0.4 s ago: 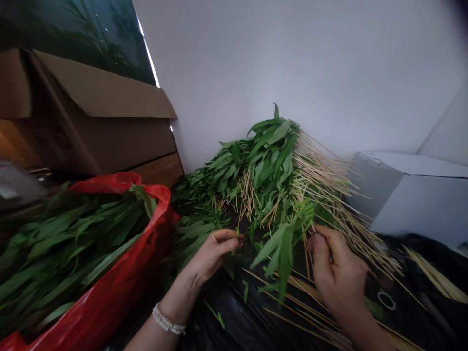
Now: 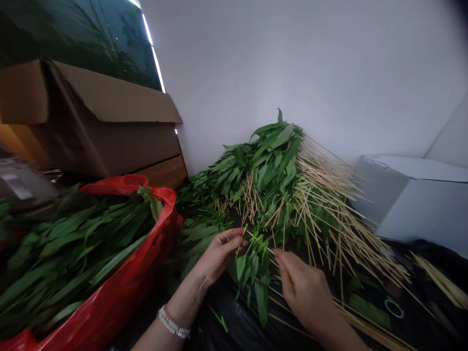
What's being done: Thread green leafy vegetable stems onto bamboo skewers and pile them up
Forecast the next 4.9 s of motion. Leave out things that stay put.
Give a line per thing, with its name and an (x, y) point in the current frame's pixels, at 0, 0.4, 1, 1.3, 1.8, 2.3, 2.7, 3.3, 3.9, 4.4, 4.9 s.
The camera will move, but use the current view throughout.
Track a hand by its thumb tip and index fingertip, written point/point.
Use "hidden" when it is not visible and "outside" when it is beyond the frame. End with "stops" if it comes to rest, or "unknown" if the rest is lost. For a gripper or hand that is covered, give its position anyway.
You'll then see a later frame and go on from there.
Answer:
bamboo skewer with leafy greens: (268, 250) (266, 251) (266, 252) (266, 252) (265, 253) (265, 253) (265, 254) (265, 256) (255, 269) (228, 317) (229, 313)
left hand: (244, 238)/(246, 231) (245, 238)/(247, 234) (244, 238)/(242, 233) (245, 239)/(243, 235) (244, 238)/(243, 234) (244, 237)/(242, 234) (244, 238)/(243, 235) (248, 242)/(246, 240) (226, 221)/(241, 232) (249, 260)/(252, 251) (231, 250)/(240, 243)
right hand: (283, 263)/(271, 253) (281, 264)/(270, 254) (280, 265)/(268, 256) (279, 266)/(267, 256) (279, 266)/(268, 257) (279, 266)/(268, 257) (279, 267)/(267, 258) (277, 268)/(265, 259) (271, 282)/(261, 284) (250, 320)/(238, 315) (253, 317)/(238, 311)

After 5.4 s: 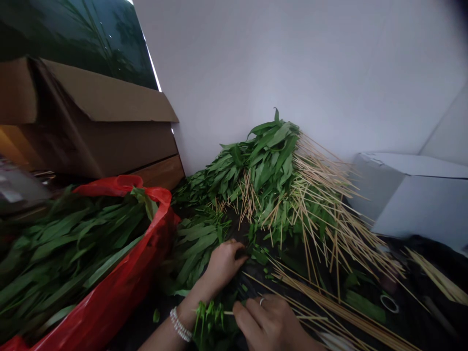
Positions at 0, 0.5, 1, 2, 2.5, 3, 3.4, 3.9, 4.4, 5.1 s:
bamboo skewer with leafy greens: (226, 313) (227, 308) (256, 260) (261, 255) (261, 254) (261, 255) (259, 256) stops
green leafy stem: (242, 256) (237, 243) (235, 243) (234, 248) (235, 248) (236, 251) (236, 252) hidden hidden hidden
left hand: (244, 258)/(247, 252) (244, 244)/(247, 237) (244, 239)/(241, 224) (240, 235)/(244, 230) (240, 236)/(242, 236) (243, 239)/(244, 243) (242, 239)/(241, 240) (250, 251)/(251, 248) (251, 250)/(251, 246) (250, 247)/(248, 248)
right hand: (248, 316)/(235, 310) (249, 315)/(236, 307) (268, 273)/(259, 273) (272, 264)/(263, 264) (273, 265)/(262, 260) (272, 266)/(262, 260) (272, 266)/(261, 260) (268, 268)/(258, 265) stops

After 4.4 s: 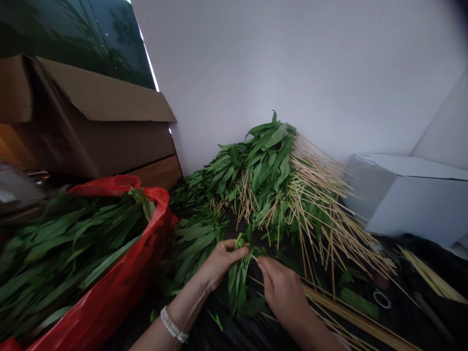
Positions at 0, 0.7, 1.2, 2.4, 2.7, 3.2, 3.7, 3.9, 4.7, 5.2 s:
bamboo skewer with leafy greens: (254, 257) (254, 257) (262, 252) (262, 256) (262, 258) (261, 255) (259, 251) stops
green leafy stem: hidden hidden (222, 256) (221, 256) (221, 257) (228, 253) (227, 246) stops
left hand: (249, 250)/(249, 246) (247, 246)/(246, 248) (227, 226)/(230, 224) (222, 239)/(233, 237) (225, 235)/(229, 235) (233, 240)/(237, 237) (234, 231)/(237, 230) (235, 231)/(239, 230) (234, 229)/(240, 231) (234, 233)/(236, 231)
right hand: (265, 266)/(255, 266) (265, 266)/(255, 267) (271, 259)/(262, 258) (269, 263)/(262, 259) (269, 265)/(262, 260) (269, 263)/(262, 260) (270, 266)/(260, 253) stops

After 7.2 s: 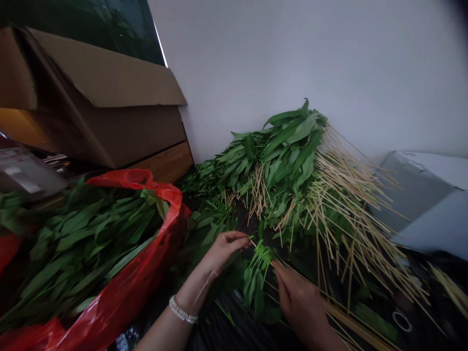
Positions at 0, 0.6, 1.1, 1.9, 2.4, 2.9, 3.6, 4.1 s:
bamboo skewer with leafy greens: (269, 259) (264, 279) (256, 288) (270, 261) (270, 261) (269, 263) (268, 264) (254, 291)
left hand: (251, 239)/(251, 238) (245, 233)/(251, 236) (250, 263)/(253, 259) (246, 235)/(251, 237) (248, 238)/(251, 238) (251, 242)/(252, 241) (254, 248)/(253, 248) (241, 235)/(242, 233)
right hand: (283, 277)/(270, 263) (275, 287)/(267, 288) (270, 294)/(264, 302) (280, 275)/(271, 263) (281, 276)/(271, 264) (281, 276)/(270, 268) (280, 277)/(269, 267) (269, 299)/(263, 307)

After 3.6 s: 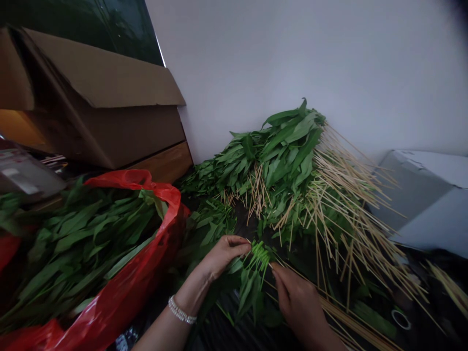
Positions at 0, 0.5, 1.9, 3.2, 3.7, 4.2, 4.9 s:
bamboo skewer with leafy greens: (268, 263) (254, 291) (269, 260) (264, 258) (274, 202) (285, 156) (312, 112)
left hand: (253, 248)/(252, 247) (240, 235)/(242, 233) (247, 237)/(248, 236) (252, 253)/(255, 251) (252, 260)/(254, 244) (254, 262)/(256, 254) (255, 260)/(258, 255)
right hand: (280, 276)/(268, 266) (268, 298)/(262, 306) (279, 273)/(270, 266) (278, 275)/(268, 266) (309, 246)/(300, 236) (331, 195)/(318, 181) (325, 124)/(332, 116)

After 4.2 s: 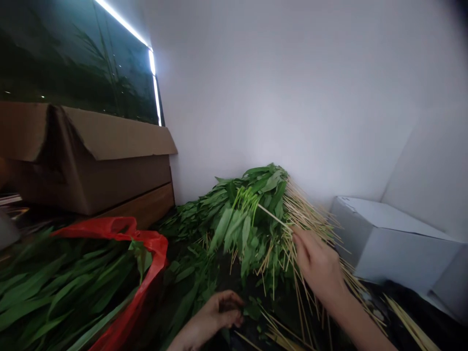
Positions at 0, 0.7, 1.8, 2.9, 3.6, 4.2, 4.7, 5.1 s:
bamboo skewer with leafy greens: (263, 209) (280, 172) hidden hidden hidden hidden hidden hidden
left hand: (243, 318)/(244, 308) (244, 314)/(247, 309) (247, 302)/(249, 301) stops
right hand: (298, 240)/(288, 229) (289, 181)/(293, 175) unknown

